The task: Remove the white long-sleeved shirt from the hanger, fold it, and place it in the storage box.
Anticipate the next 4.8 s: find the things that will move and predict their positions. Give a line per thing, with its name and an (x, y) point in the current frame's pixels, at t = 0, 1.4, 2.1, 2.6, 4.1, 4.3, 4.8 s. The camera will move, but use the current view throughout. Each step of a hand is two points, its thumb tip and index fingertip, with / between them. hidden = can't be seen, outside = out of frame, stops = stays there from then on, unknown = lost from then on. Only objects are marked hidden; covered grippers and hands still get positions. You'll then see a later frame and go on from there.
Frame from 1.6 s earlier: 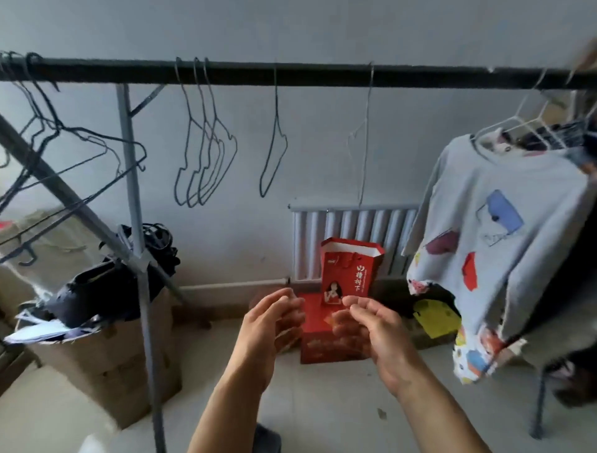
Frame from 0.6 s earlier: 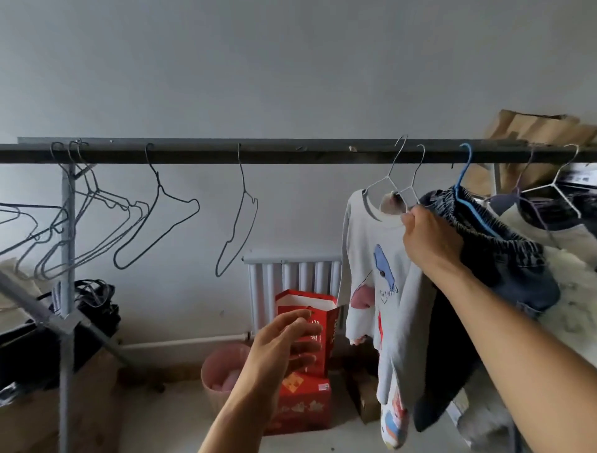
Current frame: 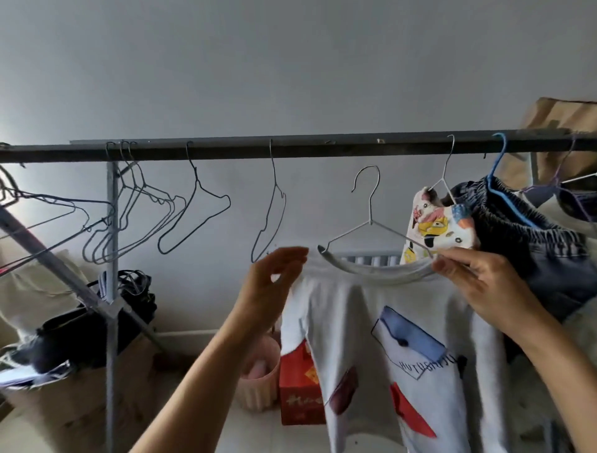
white long-sleeved shirt: (396, 355) (331, 382) (282, 356) (213, 381) (195, 371) (207, 379) (207, 406)
white wire hanger: (373, 234) (291, 276) (247, 244) (266, 269) (308, 204) (308, 213) (308, 213)
left hand: (294, 265)/(307, 254) (242, 272)/(247, 271) (207, 244)/(206, 241) (230, 267)/(229, 266) (208, 277)/(212, 259) (210, 283)/(217, 261) (207, 294)/(210, 295)
right hand: (433, 256)/(425, 268) (355, 289)/(346, 295) (350, 287)/(354, 300) (355, 249)/(352, 269) (345, 215)/(355, 223) (292, 250)/(299, 239) (220, 323)/(219, 328)

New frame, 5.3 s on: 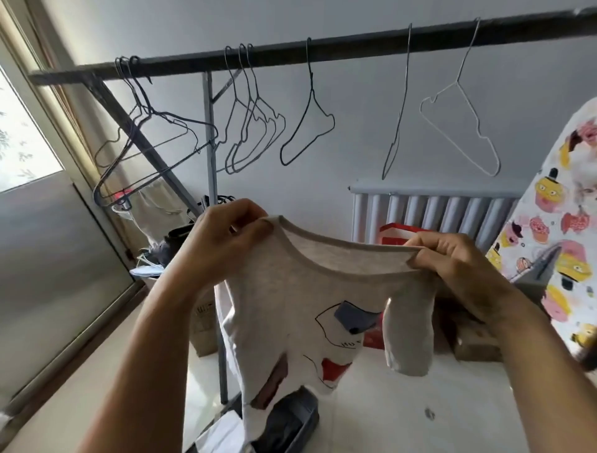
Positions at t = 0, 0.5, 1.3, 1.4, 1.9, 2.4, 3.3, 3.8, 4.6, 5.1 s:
white long-sleeved shirt: (312, 318) (338, 328) (366, 348) (366, 353) (347, 315) (334, 305) (313, 284) (338, 295) (336, 287) (357, 311)
left hand: (272, 222)/(271, 228) (278, 232)/(275, 239) (346, 249)/(348, 256) (347, 245)/(351, 254) (323, 242)/(323, 232) (322, 186)/(331, 208) (355, 188)/(340, 198) (345, 152)/(346, 186) (302, 100)/(311, 114) (326, 253)/(337, 264)
right hand: (398, 251)/(394, 264) (415, 254)/(405, 259) (351, 241)/(349, 247) (349, 240)/(347, 245) (362, 249)/(364, 256) (382, 220)/(375, 229) (416, 250)/(394, 254) (381, 220)/(378, 221) (373, 231)/(346, 229) (379, 220)/(355, 226)

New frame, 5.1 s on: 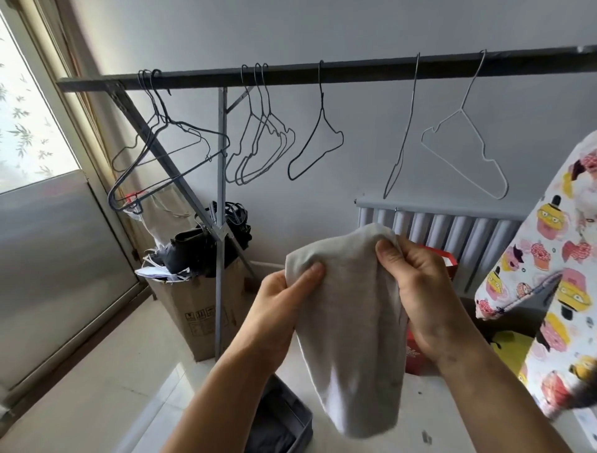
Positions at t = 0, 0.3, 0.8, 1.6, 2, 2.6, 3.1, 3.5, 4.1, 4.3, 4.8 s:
white long-sleeved shirt: (353, 327) (339, 324) (325, 310) (320, 309) (324, 323) (340, 310) (320, 311) (338, 286) (279, 278) (236, 285) (124, 332)
left hand: (326, 268)/(336, 279) (310, 249)/(321, 275) (305, 231)/(289, 271) (297, 218)/(299, 240) (286, 199)/(287, 211) (321, 273)/(324, 276) (276, 240)/(284, 250) (292, 263)/(303, 289) (278, 277)/(279, 276) (240, 287)/(241, 285) (189, 311)/(183, 310)
right hand: (377, 240)/(355, 245) (376, 242)/(384, 231) (359, 273)/(358, 262) (348, 280)/(340, 265) (365, 241)/(346, 254) (387, 234)/(362, 243) (373, 256)/(349, 260) (362, 241)/(347, 259) (295, 299)/(301, 268) (285, 273)/(305, 263) (151, 277)/(159, 278)

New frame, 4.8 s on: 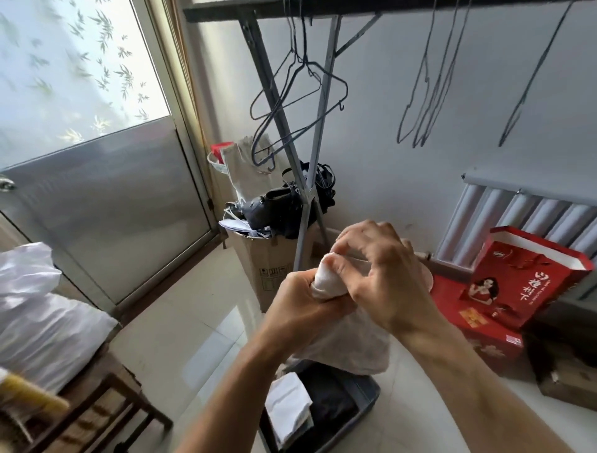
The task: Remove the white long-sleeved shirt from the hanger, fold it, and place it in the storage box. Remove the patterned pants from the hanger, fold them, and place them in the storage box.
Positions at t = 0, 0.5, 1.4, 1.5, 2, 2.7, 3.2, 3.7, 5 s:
white long-sleeved shirt: (345, 332) (248, 324) (247, 333) (252, 348) (283, 401) (281, 385) (269, 371) (269, 371) hidden
left hand: (358, 297)/(356, 296) (260, 314)/(269, 301) (220, 331)/(231, 338) (227, 346)/(236, 352) (270, 424)/(275, 411) (274, 401)/(271, 397) (270, 349)/(274, 346) (321, 312)/(330, 309) outside
right hand: (326, 253)/(331, 255) (257, 260)/(260, 274) (267, 313)/(262, 323) (271, 327)/(265, 337) (301, 403)/(294, 397) (301, 388)/(302, 376) (298, 350)/(292, 346) (352, 316)/(343, 311) outside

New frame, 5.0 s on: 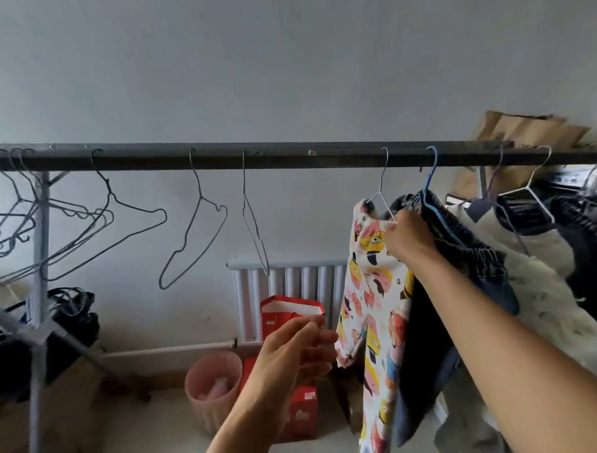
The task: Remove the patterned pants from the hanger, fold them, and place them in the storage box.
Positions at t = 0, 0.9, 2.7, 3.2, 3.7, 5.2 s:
cupcake-patterned pants: (375, 299) (366, 434) (228, 403) (205, 386) (218, 438) (234, 437)
white wire hanger: (381, 201) (330, 313) (350, 224) (291, 222) (287, 233) (287, 233)
left hand: (316, 322)/(326, 322) (289, 322)/(289, 297) (243, 361)/(221, 366) (226, 338)/(206, 364) (235, 356)/(242, 353) (220, 348)/(198, 354)
right hand: (393, 224)/(394, 228) (398, 360)/(385, 347) (493, 216)/(467, 265) (335, 221)/(318, 250) (189, 429)/(225, 348) (275, 342)/(285, 373)

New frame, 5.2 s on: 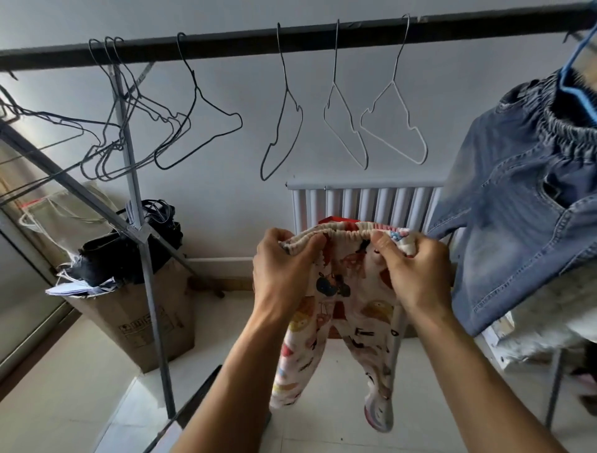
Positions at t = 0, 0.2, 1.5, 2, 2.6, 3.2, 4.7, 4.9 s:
cupcake-patterned pants: (340, 304) (338, 318) (328, 307) (321, 305) (325, 308) (325, 302) stops
left hand: (323, 232)/(300, 238) (349, 233)/(327, 235) (283, 210)/(318, 222) (289, 272)/(303, 270) (298, 244)/(288, 226) (295, 249)/(287, 204) (325, 223)/(298, 229) (308, 279)/(292, 258)
right hand: (378, 229)/(388, 257) (357, 231)/(352, 246) (356, 255)/(346, 262) (367, 221)/(340, 220) (351, 235)/(351, 221) (355, 239)/(358, 206) (342, 235)/(337, 224) (364, 226)/(349, 219)

